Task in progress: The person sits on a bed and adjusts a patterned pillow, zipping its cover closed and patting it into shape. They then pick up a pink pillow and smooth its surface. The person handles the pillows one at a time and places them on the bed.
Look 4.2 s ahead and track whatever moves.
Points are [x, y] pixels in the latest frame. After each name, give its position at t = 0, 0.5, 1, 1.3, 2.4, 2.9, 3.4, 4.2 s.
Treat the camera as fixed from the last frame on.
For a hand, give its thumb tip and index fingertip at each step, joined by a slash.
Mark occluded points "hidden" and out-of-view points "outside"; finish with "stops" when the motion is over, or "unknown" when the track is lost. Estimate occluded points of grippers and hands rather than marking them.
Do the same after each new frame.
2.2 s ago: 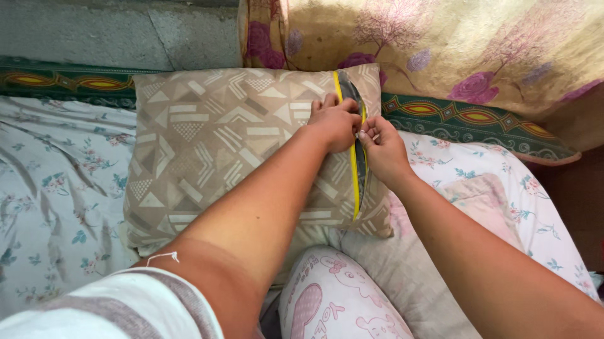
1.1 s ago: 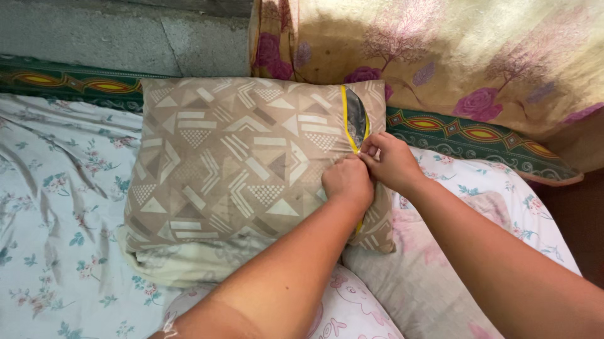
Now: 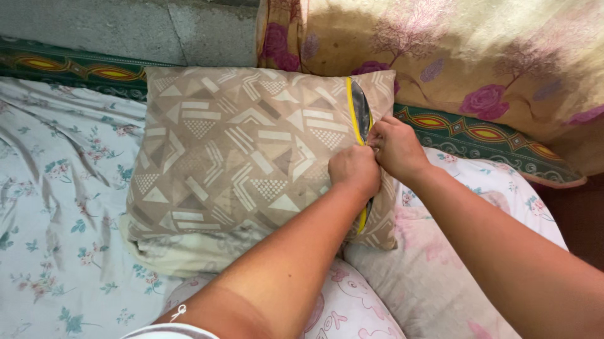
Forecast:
beige geometric-patterned pillow: [264, 153] [266, 159] [259, 145] [295, 163] [306, 164] [255, 144] [263, 153] [260, 162]
left hand: [369, 164]/[367, 165] [372, 178]/[362, 186] [342, 75]/[335, 80] [357, 87]/[356, 84] [360, 80]/[350, 81] [365, 111]/[359, 104] [365, 160]/[369, 145] [336, 204]/[336, 166]
right hand: [377, 146]/[375, 141] [368, 70]/[366, 69] [372, 80]/[371, 78] [370, 89]/[371, 87] [382, 127]/[377, 119] [376, 170]/[376, 166] [381, 235]/[375, 227] [378, 268]/[367, 258]

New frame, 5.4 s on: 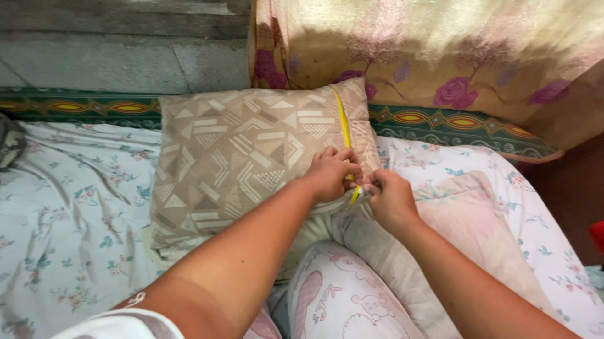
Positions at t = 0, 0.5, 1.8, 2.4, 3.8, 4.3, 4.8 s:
left hand: [353, 187]/[359, 180] [351, 198]/[359, 188] [357, 216]/[362, 206] [351, 204]/[352, 200] [354, 221]/[347, 222] [354, 216]/[346, 217] [357, 220]/[351, 223]
right hand: [366, 186]/[368, 185] [357, 211]/[363, 204] [366, 209]/[363, 214] [359, 213]/[359, 215] [371, 212]/[371, 217] [360, 206]/[359, 211] [361, 208]/[360, 218]

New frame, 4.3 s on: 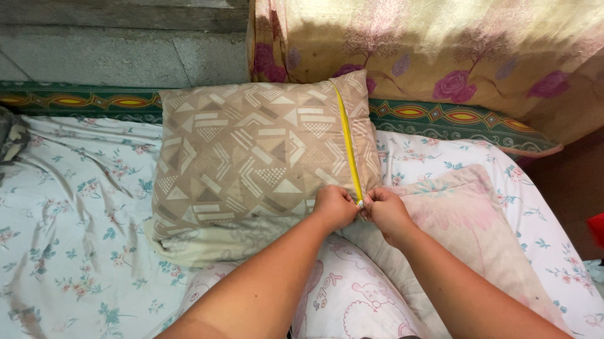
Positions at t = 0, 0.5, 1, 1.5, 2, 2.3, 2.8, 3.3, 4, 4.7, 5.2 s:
left hand: [358, 207]/[350, 208] [361, 211]/[355, 215] [359, 192]/[346, 189] [360, 177]/[353, 177] [361, 179]/[351, 184] [363, 178]/[352, 181] [359, 203]/[357, 214] [360, 210]/[353, 211] [355, 197]/[356, 203] [355, 200]/[354, 205] [353, 203]/[342, 197]
right hand: [364, 198]/[364, 203] [365, 199]/[364, 210] [360, 204]/[355, 211] [358, 198]/[357, 207] [362, 201]/[359, 211] [361, 196]/[358, 204] [363, 213]/[355, 223] [366, 199]/[365, 202] [365, 199]/[363, 199] [361, 203]/[365, 205] [363, 206]/[363, 207]

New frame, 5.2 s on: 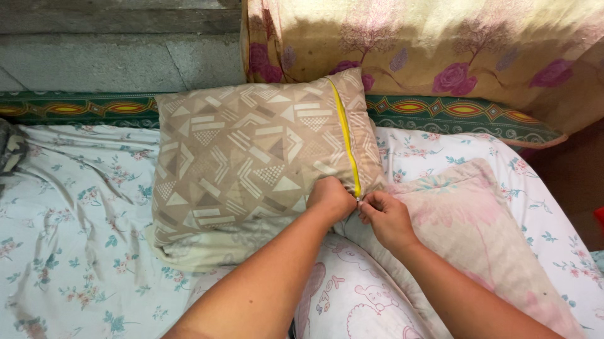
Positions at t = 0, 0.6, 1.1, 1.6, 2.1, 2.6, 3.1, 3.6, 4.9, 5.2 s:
beige geometric-patterned pillow: [264, 154] [264, 154] [265, 154] [266, 151] [259, 154] [264, 154] [262, 157] [263, 151] [276, 184] [269, 150]
left hand: [351, 202]/[340, 197] [349, 201]/[339, 199] [352, 204]/[344, 203] [349, 202]/[343, 203] [348, 202]/[340, 199] [362, 216]/[356, 225] [359, 208]/[356, 218] [253, 198]/[262, 203] [176, 166]/[160, 180] [148, 124]/[135, 148]
right hand: [362, 204]/[362, 206] [362, 205]/[366, 209] [360, 198]/[364, 204] [364, 197]/[363, 203] [366, 206]/[373, 207] [360, 201]/[368, 210] [362, 194]/[367, 203] [370, 188]/[385, 189] [362, 149]/[381, 161] [368, 103]/[376, 112]

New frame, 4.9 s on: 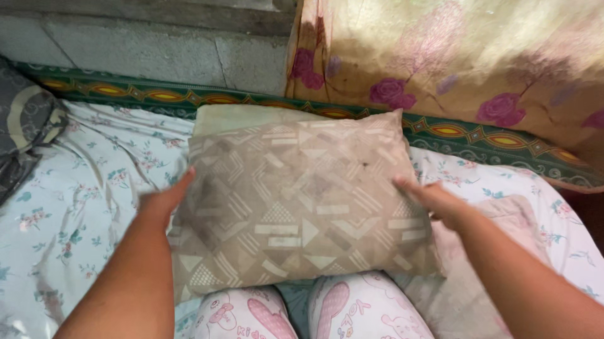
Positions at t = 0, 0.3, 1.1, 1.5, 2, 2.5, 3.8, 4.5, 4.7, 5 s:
beige geometric-patterned pillow: [302, 202] [303, 170] [310, 167] [320, 180] [311, 161] [315, 161] [304, 179] [304, 196] [307, 188] [311, 182]
left hand: [195, 173]/[175, 183] [173, 129]/[154, 150] [312, 129]/[298, 98] [309, 124]/[291, 103] [305, 120]/[283, 96] [303, 123]/[281, 97] [225, 175]/[193, 183] [218, 172]/[186, 156] [275, 139]/[256, 114] [276, 127]/[261, 102]
right hand: [401, 176]/[417, 189] [421, 131]/[425, 139] [347, 125]/[367, 96] [350, 133]/[370, 110] [353, 130]/[369, 109] [351, 124]/[368, 101] [388, 184]/[434, 173] [413, 194]/[443, 176] [364, 143]/[390, 120] [388, 139]/[410, 130]

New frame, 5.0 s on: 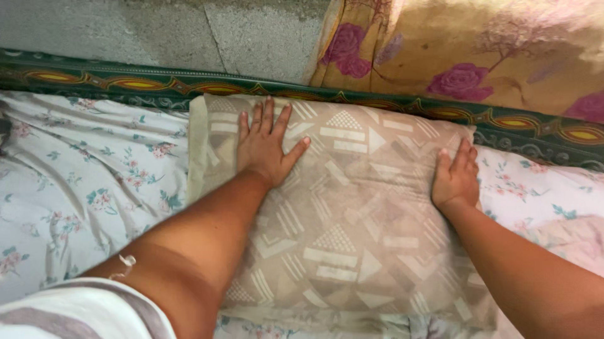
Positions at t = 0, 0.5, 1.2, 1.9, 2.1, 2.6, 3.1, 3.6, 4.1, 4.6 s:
beige geometric-patterned pillow: [347, 207] [349, 205] [341, 224] [343, 212] [346, 211] [344, 198] [341, 204] [334, 199] [332, 208] [340, 222]
left hand: [307, 142]/[285, 105] [310, 140]/[282, 103] [187, 205]/[146, 206] [229, 133]/[189, 123] [347, 145]/[339, 111] [218, 105]/[189, 98] [312, 166]/[286, 123] [308, 158]/[283, 116] [271, 237]/[245, 205] [304, 237]/[269, 201]
right hand: [443, 154]/[467, 141] [440, 147]/[470, 130] [482, 233]/[524, 224] [471, 161]/[512, 141] [368, 134]/[375, 106] [487, 141]/[517, 132] [412, 166]/[447, 143] [409, 162]/[440, 139] [347, 212]/[377, 164] [361, 227]/[382, 186]

